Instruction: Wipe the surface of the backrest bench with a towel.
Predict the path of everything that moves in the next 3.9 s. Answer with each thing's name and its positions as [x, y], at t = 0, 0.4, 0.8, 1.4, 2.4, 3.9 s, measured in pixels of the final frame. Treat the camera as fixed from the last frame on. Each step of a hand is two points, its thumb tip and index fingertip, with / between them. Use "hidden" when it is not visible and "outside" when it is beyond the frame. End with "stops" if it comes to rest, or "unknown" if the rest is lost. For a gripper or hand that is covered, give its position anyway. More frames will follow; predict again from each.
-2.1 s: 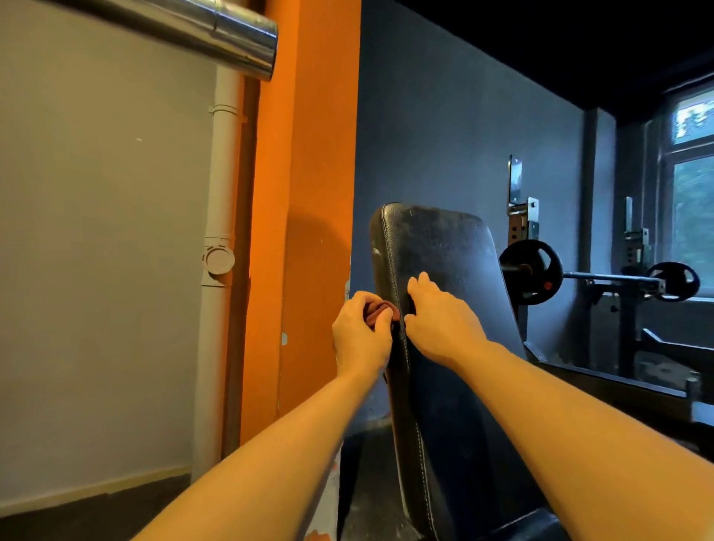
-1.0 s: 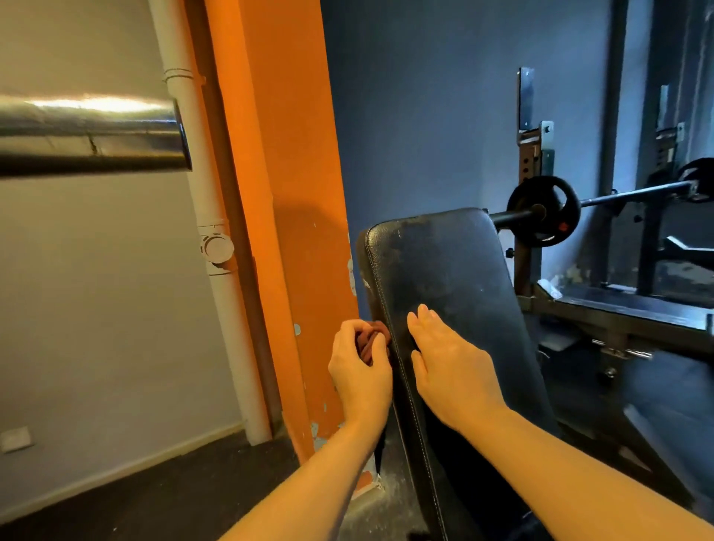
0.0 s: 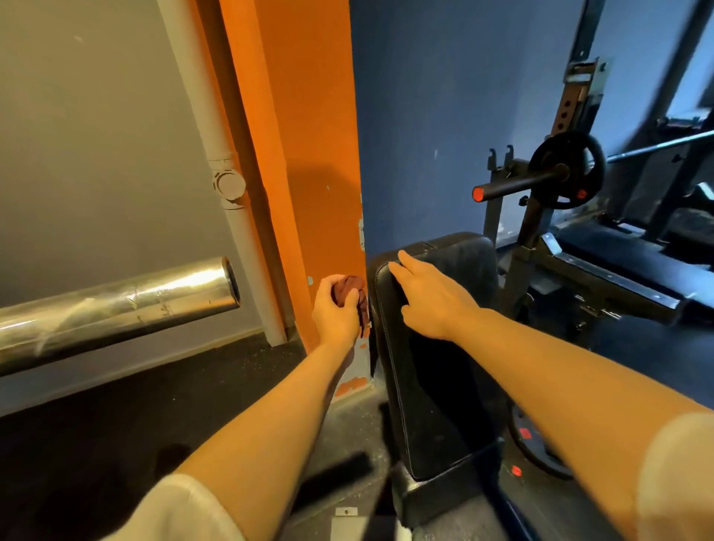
dark red towel: [350, 296] [357, 307] [357, 313] [364, 296] [373, 298] [369, 331]
left hand: [352, 293]/[350, 280] [356, 304]/[355, 295] [357, 309]/[354, 301] [365, 297]/[364, 287] [360, 281]/[359, 271] [362, 322]/[370, 314]
right hand: [404, 305]/[390, 254] [400, 301]/[384, 248] [414, 291]/[384, 249] [420, 290]/[386, 250] [418, 295]/[386, 250] [413, 298]/[387, 249]

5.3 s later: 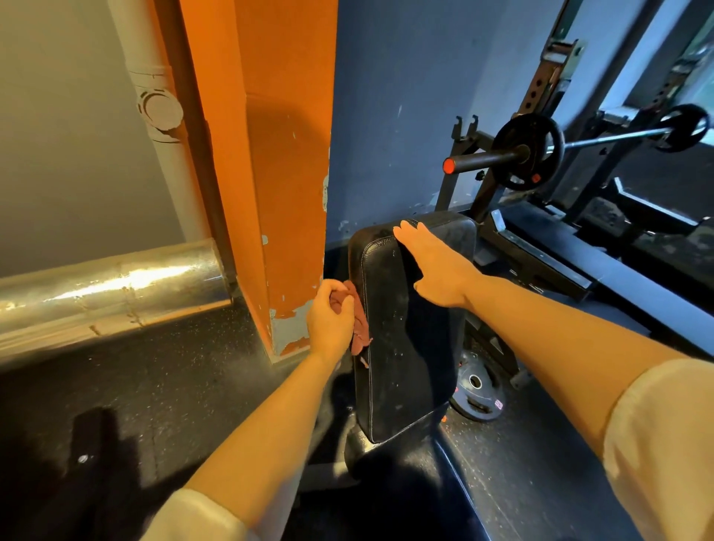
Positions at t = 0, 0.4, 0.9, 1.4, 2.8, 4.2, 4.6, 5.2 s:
dark red towel: [354, 313] [347, 291] [345, 314] [340, 328] [349, 356] [386, 327] [435, 299] [405, 264]
left hand: [347, 298]/[350, 295] [340, 282]/[340, 271] [330, 302]/[340, 297] [338, 320]/[338, 310] [348, 348]/[351, 342] [379, 303]/[374, 302] [389, 297]/[395, 276] [355, 283]/[366, 236]
right hand: [415, 280]/[399, 222] [415, 282]/[397, 223] [406, 286]/[398, 224] [406, 289]/[398, 225] [402, 287]/[396, 224] [389, 313]/[387, 266] [437, 311]/[440, 268] [407, 287]/[391, 261]

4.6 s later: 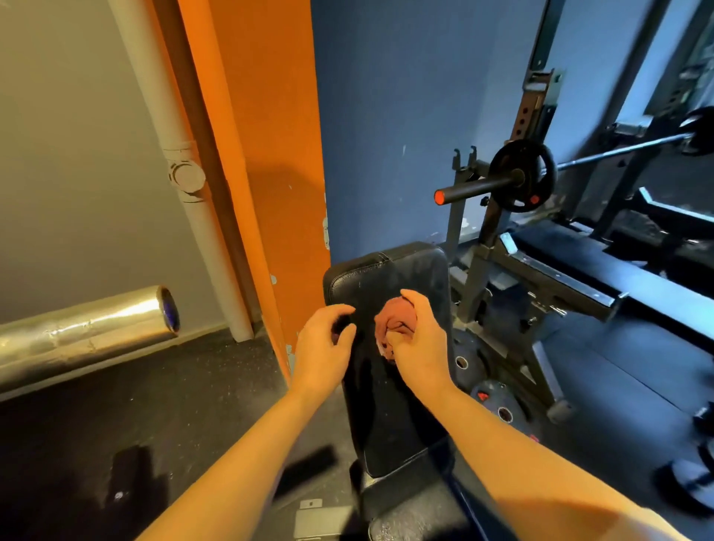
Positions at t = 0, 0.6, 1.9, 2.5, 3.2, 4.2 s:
dark red towel: [394, 325] [367, 294] [347, 292] [338, 298] [394, 364] [401, 429]
left hand: [349, 325]/[354, 305] [324, 314]/[332, 271] [337, 335]/[333, 287] [343, 331]/[338, 294] [363, 398]/[346, 345] [351, 439]/[342, 387]
right hand: [397, 336]/[396, 295] [368, 315]/[354, 292] [353, 292]/[357, 280] [343, 313]/[334, 291] [405, 381]/[384, 367] [401, 459]/[389, 452]

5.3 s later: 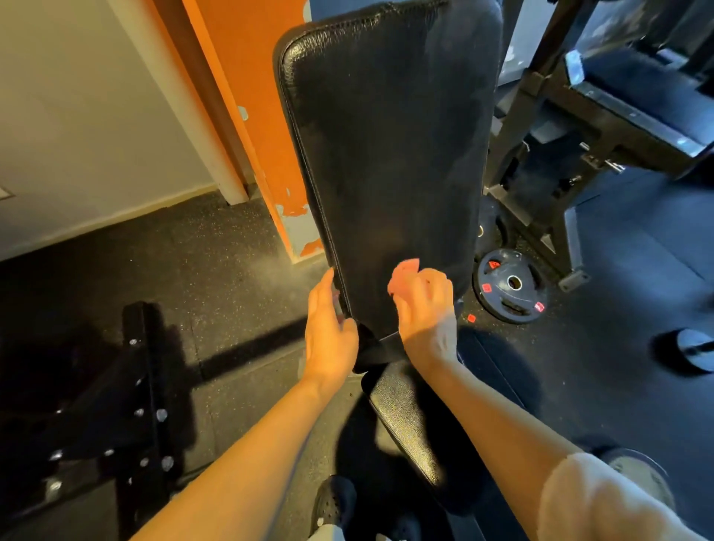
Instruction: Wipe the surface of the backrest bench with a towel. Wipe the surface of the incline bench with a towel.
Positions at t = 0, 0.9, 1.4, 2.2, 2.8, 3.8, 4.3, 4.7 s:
dark red towel: [405, 280] [348, 119] [362, 293] outside hidden hidden hidden hidden
left hand: [345, 322]/[334, 266] [319, 253]/[306, 207] [307, 331]/[304, 302] outside unknown
right hand: [403, 286]/[396, 281] [358, 150]/[354, 105] [377, 322]/[347, 312] outside unknown

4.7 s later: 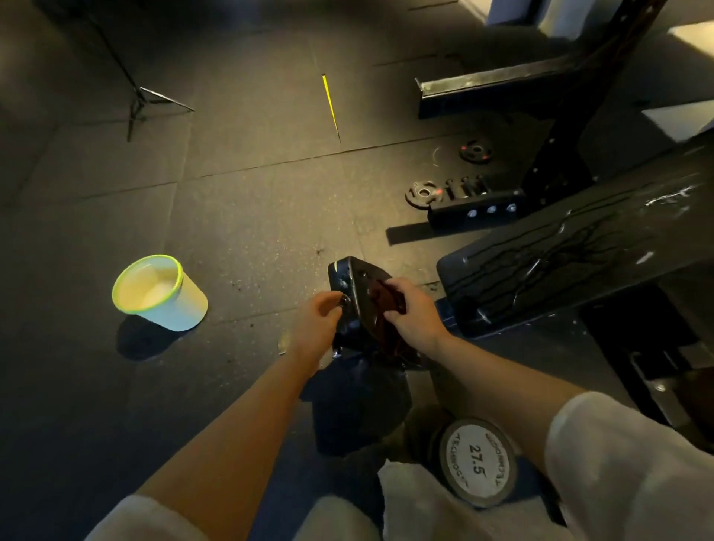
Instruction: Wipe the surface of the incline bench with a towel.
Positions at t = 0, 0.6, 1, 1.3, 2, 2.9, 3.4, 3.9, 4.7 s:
dark red towel: [385, 309] [345, 275] [338, 262] [335, 258] [337, 276] [342, 275] [337, 289] [341, 311] [341, 314]
left hand: [337, 309]/[344, 295] [338, 314]/[343, 291] [340, 311]/[343, 288] [348, 314]/[341, 290] [360, 308]/[334, 298] [365, 309]/[328, 303] [364, 317]/[339, 316] [357, 318]/[336, 320] [361, 327]/[343, 326]
right hand: [387, 311]/[382, 283] [359, 291]/[342, 275] [350, 280]/[335, 268] [353, 268]/[334, 259] [351, 277]/[334, 278] [351, 276]/[334, 278] [344, 288]/[330, 289] [349, 313]/[336, 313] [348, 320]/[336, 319]

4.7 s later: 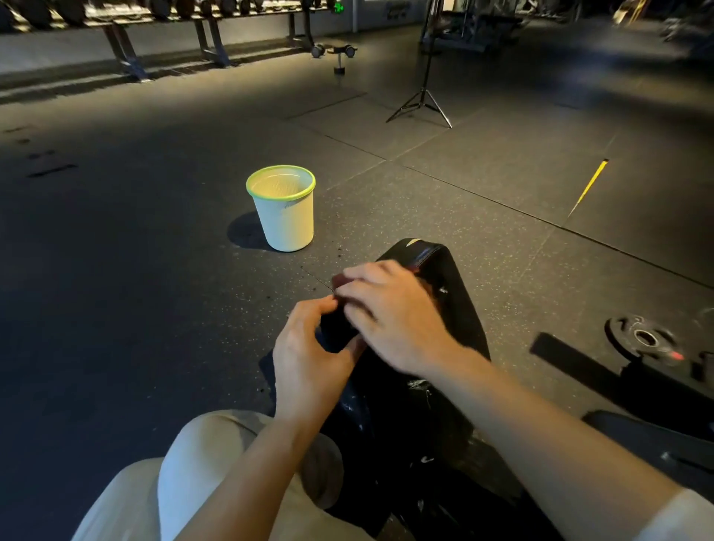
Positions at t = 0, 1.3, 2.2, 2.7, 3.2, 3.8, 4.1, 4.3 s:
dark red towel: [348, 286] [314, 383] [350, 399] [343, 391] [340, 418] [344, 430] [329, 426] [354, 465]
left hand: [359, 339]/[336, 306] [329, 395]/[297, 361] [356, 400]/[337, 369] [344, 391]/[329, 366] [346, 412]/[335, 388] [342, 449]/[342, 425] [353, 431]/[322, 399] [356, 466]/[365, 444]
right hand: [347, 298]/[337, 288] [331, 421]/[315, 373] [384, 377]/[372, 327] [387, 389]/[375, 338] [387, 389]/[379, 342] [388, 395]/[382, 351] stops

